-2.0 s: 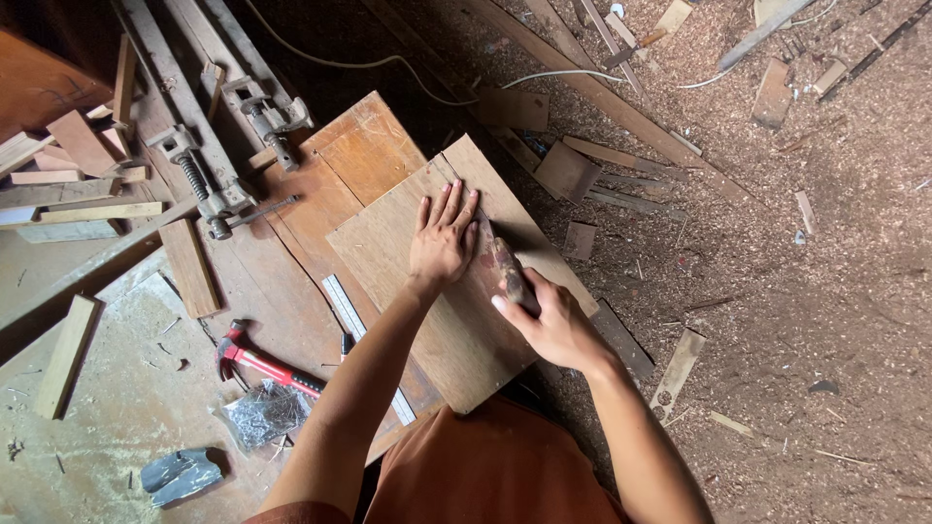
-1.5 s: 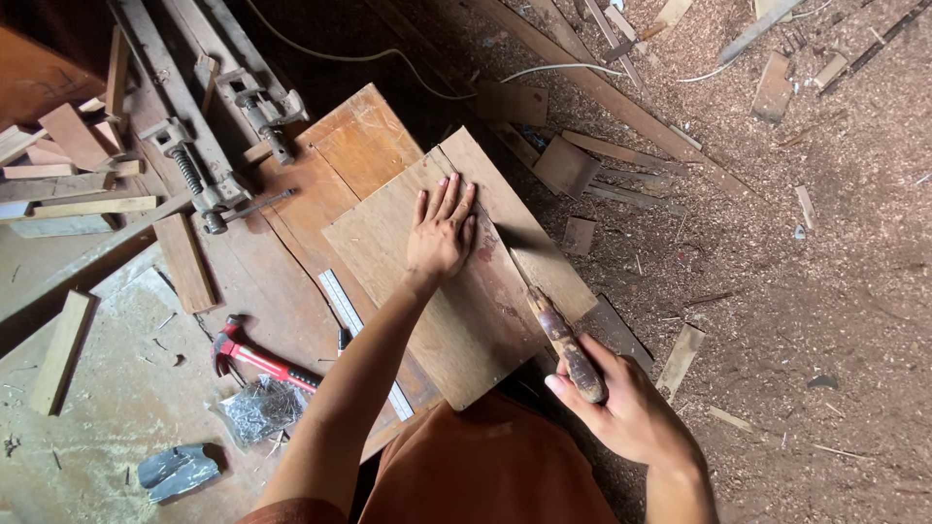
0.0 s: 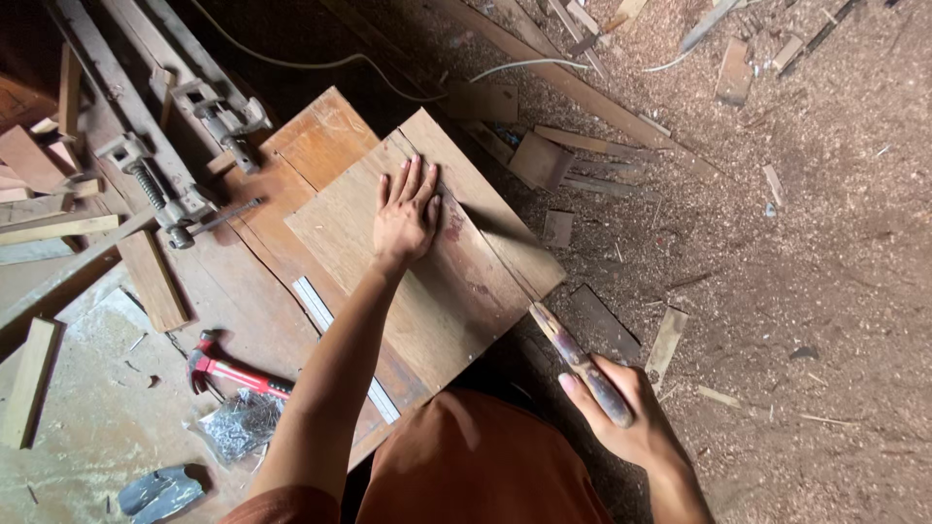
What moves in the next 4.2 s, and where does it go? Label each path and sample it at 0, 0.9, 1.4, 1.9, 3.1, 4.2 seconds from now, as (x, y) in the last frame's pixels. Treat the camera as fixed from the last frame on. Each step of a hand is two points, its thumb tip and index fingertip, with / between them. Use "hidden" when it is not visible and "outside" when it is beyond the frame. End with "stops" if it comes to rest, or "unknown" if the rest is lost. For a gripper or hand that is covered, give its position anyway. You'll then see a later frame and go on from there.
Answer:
hand saw with wooden handle: (542, 316) (522, 268) (470, 209) (469, 206) (492, 244) (510, 263)
square plywood panel: (425, 249) (408, 223) stops
left hand: (436, 198)/(432, 161) (437, 207)/(405, 170) (437, 205)/(407, 167) (434, 198)/(404, 161) stops
right hand: (566, 375)/(575, 392) (548, 324)/(565, 339) (476, 246)/(491, 257) (481, 245)/(496, 259) (506, 284)/(520, 306) (529, 314)/(533, 311)

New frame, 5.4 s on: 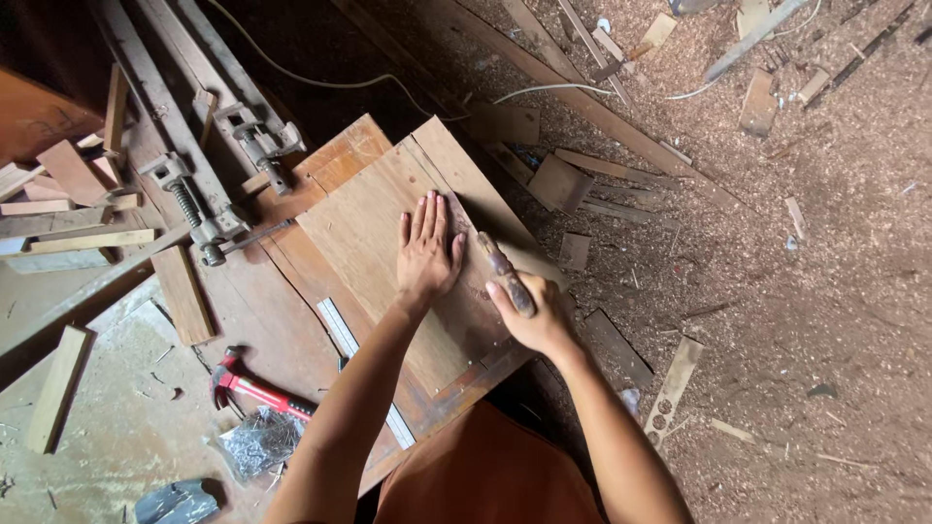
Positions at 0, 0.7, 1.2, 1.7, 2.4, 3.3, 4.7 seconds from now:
hand saw with wooden handle: (492, 253) (501, 267) (509, 288) (487, 244) (484, 242) (524, 299) (500, 257)
right hand: (490, 284)/(508, 298) (506, 310)/(517, 326) (520, 347)/(535, 366) (492, 279)/(502, 296) (483, 274)/(496, 292) (530, 351)/(543, 373) (504, 303)/(517, 316)

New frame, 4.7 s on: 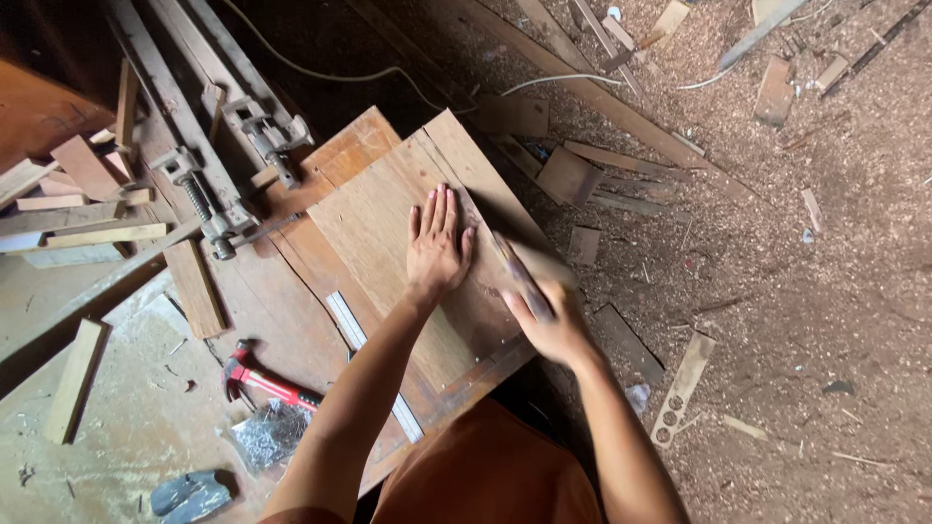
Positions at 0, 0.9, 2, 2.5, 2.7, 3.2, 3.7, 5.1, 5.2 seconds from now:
hand saw with wooden handle: (505, 252) (542, 308) (508, 260) (551, 328) (524, 276) (528, 303) (488, 242) (547, 331) (545, 320)
right hand: (510, 299)/(523, 312) (561, 369)/(573, 390) (510, 296)/(521, 315) (575, 403)/(585, 418) (531, 319)/(545, 338) (539, 362)/(548, 380) (487, 270)/(494, 269) (568, 394)/(575, 410) (558, 372)/(564, 387)

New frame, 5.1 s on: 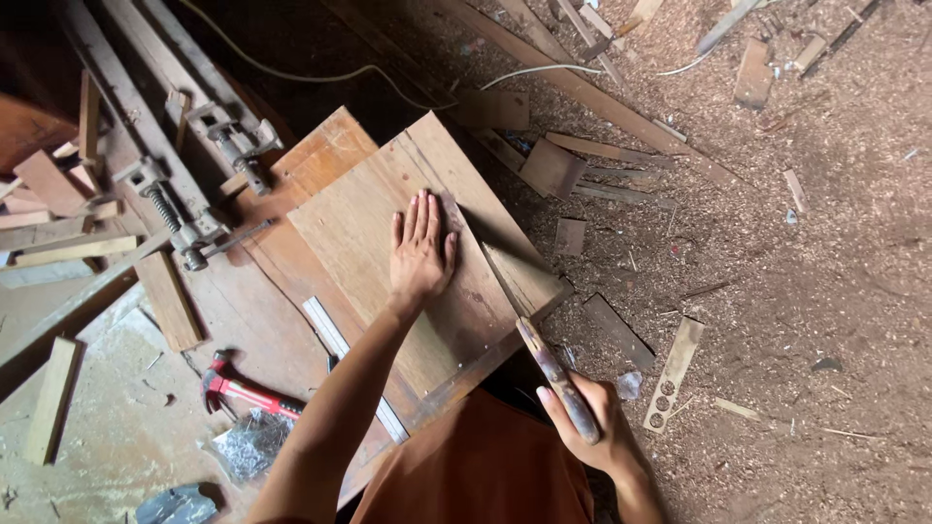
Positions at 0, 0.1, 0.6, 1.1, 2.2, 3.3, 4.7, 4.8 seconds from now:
hand saw with wooden handle: (526, 327) (523, 317) (531, 322) (487, 264) (512, 301) (475, 241) (502, 290) (511, 281)
left hand: (451, 235)/(429, 195) (453, 236)/(427, 195) (450, 234)/(428, 192) (448, 234)/(424, 194) (448, 233)/(424, 192) (447, 232)/(423, 191) (405, 251)/(373, 215) (406, 252)/(375, 217)
right hand: (548, 390)/(556, 406) (537, 369)/(544, 383) (551, 381)/(557, 399) (493, 299)/(503, 312) (524, 355)/(527, 357) (476, 270)/(487, 285) (508, 343)/(522, 359) (522, 335)/(539, 351)

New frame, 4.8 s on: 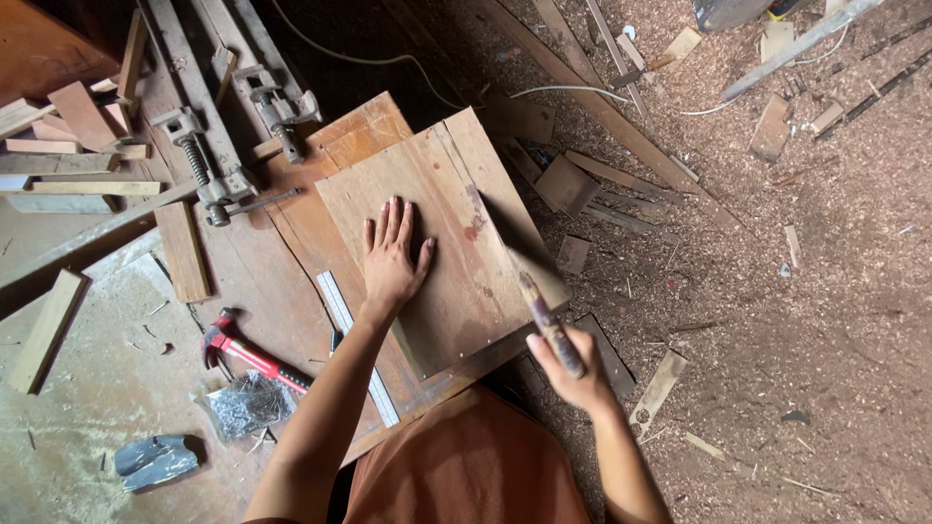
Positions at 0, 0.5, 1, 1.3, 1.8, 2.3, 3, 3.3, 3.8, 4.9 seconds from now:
hand saw with wooden handle: (529, 285) (518, 294) (524, 275) (527, 269) (511, 276) (509, 279) (522, 282) (521, 283) (511, 286) (508, 286)
left hand: (430, 242)/(405, 203) (434, 263)/(414, 223) (477, 264)/(450, 223) (496, 286)/(504, 257) (501, 280)/(497, 245) (502, 279)/(487, 230) (502, 284)/(495, 236) (496, 271)/(494, 235) (506, 254)/(496, 246) (500, 255)/(493, 250)
right hand: (531, 339)/(545, 357) (517, 344)/(527, 358) (525, 339)/(539, 338) (532, 349)/(542, 333) (508, 356)/(521, 341) (505, 353)/(518, 341) (541, 380)/(523, 334) (543, 381)/(528, 332) (564, 372)/(549, 336) (550, 258)/(512, 231)

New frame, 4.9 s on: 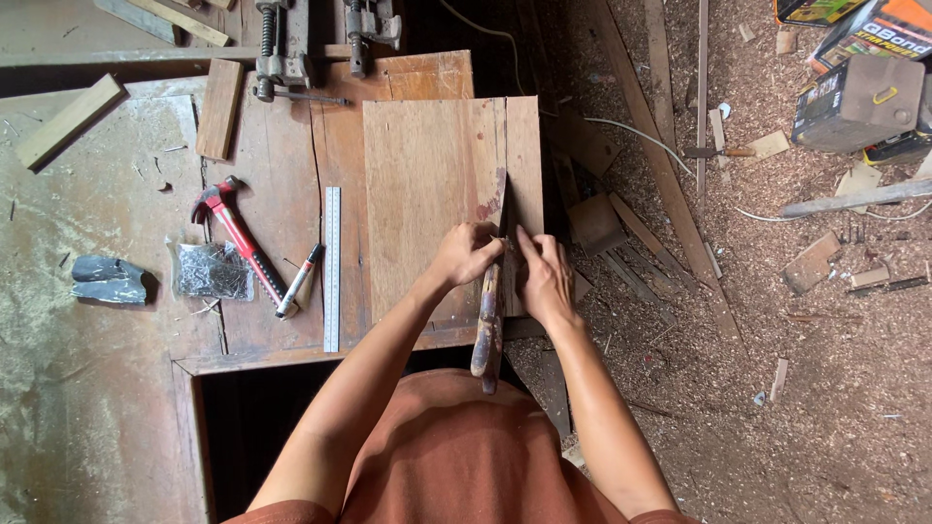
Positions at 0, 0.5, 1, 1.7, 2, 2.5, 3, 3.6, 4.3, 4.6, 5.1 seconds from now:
hand saw with wooden handle: (492, 277) (494, 275) (497, 277) (501, 274) (503, 270) (510, 270) (507, 229) (504, 252) (512, 255) (518, 288) (511, 238)
square plywood panel: (454, 210) (456, 208) (457, 206) (457, 206) (457, 206) (457, 201) (452, 200) (455, 202) (458, 193) (465, 188) (455, 193)
left hand: (498, 244)/(495, 238) (500, 242)/(495, 231) (501, 243)/(498, 237) (505, 234)/(503, 232) (492, 226)/(499, 226) (479, 231)/(484, 193) (480, 232)/(483, 190) (485, 241)/(483, 196) (488, 233)/(485, 190) (490, 225)/(489, 183) (487, 226)/(485, 181)
right hand: (543, 270)/(521, 229) (540, 277)/(522, 236) (525, 274)/(525, 265) (483, 377)/(514, 321) (480, 351)/(505, 312) (496, 327)/(498, 340) (496, 265)/(497, 270) (490, 282)/(497, 293) (499, 287)/(500, 280) (504, 329)/(502, 322) (499, 264)/(496, 265)

